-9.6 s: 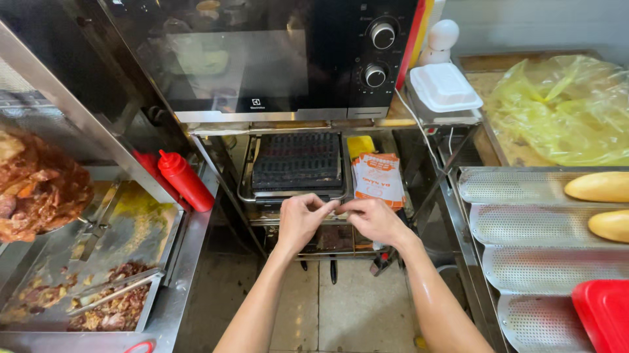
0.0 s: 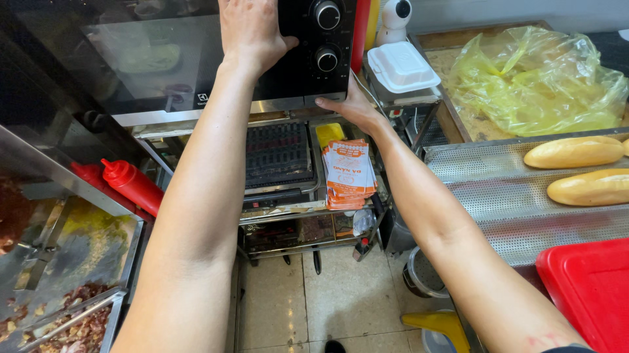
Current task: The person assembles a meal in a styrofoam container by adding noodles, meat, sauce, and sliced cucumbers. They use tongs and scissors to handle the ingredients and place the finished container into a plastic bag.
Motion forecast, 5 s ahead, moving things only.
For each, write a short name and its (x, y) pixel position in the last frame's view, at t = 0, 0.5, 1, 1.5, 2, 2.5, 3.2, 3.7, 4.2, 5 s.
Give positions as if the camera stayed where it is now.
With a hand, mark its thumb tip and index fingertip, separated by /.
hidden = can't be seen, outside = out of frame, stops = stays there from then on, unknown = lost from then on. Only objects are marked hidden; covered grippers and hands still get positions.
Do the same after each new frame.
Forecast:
right hand: (317, 104)/(337, 60) (317, 104)/(336, 59) (316, 104)/(338, 58) (317, 102)/(335, 58) (366, 67)/(376, 48) (337, 125)/(331, 125) outside outside unknown

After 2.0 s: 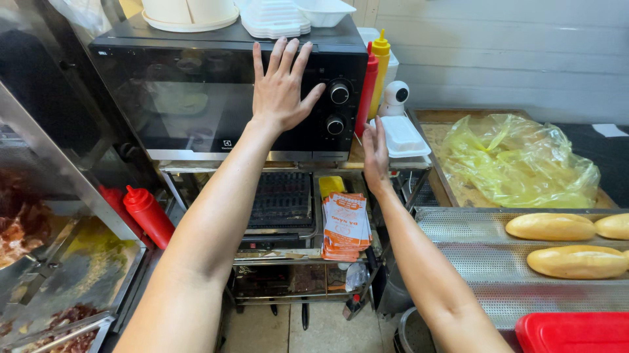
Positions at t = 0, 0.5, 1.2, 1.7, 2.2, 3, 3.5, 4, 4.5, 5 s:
left hand: (321, 89)/(305, 43) (338, 137)/(334, 111) outside unknown
right hand: (368, 132)/(378, 118) (339, 177)/(334, 176) outside unknown

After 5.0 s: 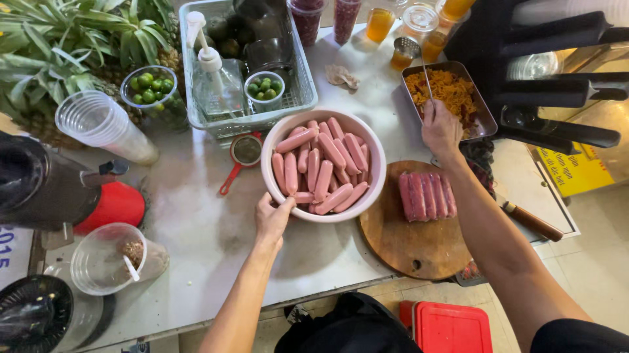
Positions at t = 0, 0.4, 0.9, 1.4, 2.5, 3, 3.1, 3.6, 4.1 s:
pink bowl of sausages: (322, 165) (346, 153) (351, 145) stops
small perforated metal ladle: (417, 57) (381, 71) (357, 70) stops
crumpled tissue: (341, 76) (341, 76) (341, 76) (341, 76) (341, 76) (322, 75) (325, 83) (252, 215) (185, 233)
dark checked cloth: (481, 165) (481, 165) (481, 165) (476, 172) (535, 159) stops
left hand: (293, 198)/(288, 195) (313, 181)/(309, 180) (316, 174)/(309, 176) (358, 219)/(355, 212) (407, 192)/(400, 182) (313, 189)/(312, 182) (287, 205)/(287, 198) (185, 267)/(192, 261) (154, 319)/(164, 308)
right hand: (424, 104)/(425, 104) (399, 105)/(402, 95) (389, 103)/(387, 95) (483, 197)/(488, 191) (408, 109)/(405, 104) (321, 84)/(321, 79) (322, 81)/(332, 77) (261, 214)/(255, 208) (184, 240)/(178, 234)

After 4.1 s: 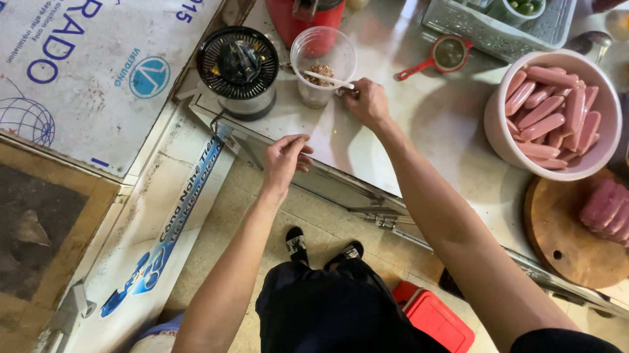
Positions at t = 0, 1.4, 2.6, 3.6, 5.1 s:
crumpled tissue: (347, 91) (382, 159) hidden hidden hidden
left hand: (302, 140)/(309, 137) (382, 156)/(380, 149) outside outside outside
right hand: (345, 96)/(342, 88) (385, 160)/(387, 158) outside outside outside

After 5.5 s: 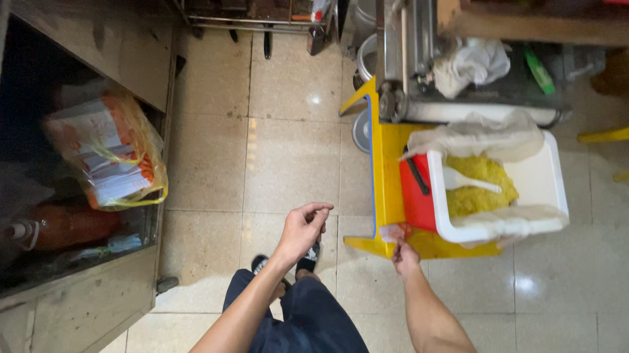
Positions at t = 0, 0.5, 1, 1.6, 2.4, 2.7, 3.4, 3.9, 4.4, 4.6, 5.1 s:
orange and white paper scrap: (394, 232) (303, 126) (278, 44) hidden hidden hidden hidden hidden hidden hidden hidden
left hand: (326, 211)/(333, 208) (250, 92)/(260, 93) (205, 26)/(213, 29) outside/(230, 4) outside unknown
right hand: (395, 230)/(397, 234) (308, 125)/(308, 129) (282, 44)/(281, 47) (265, 36)/(261, 36) outside outside outside outside outside outside outside

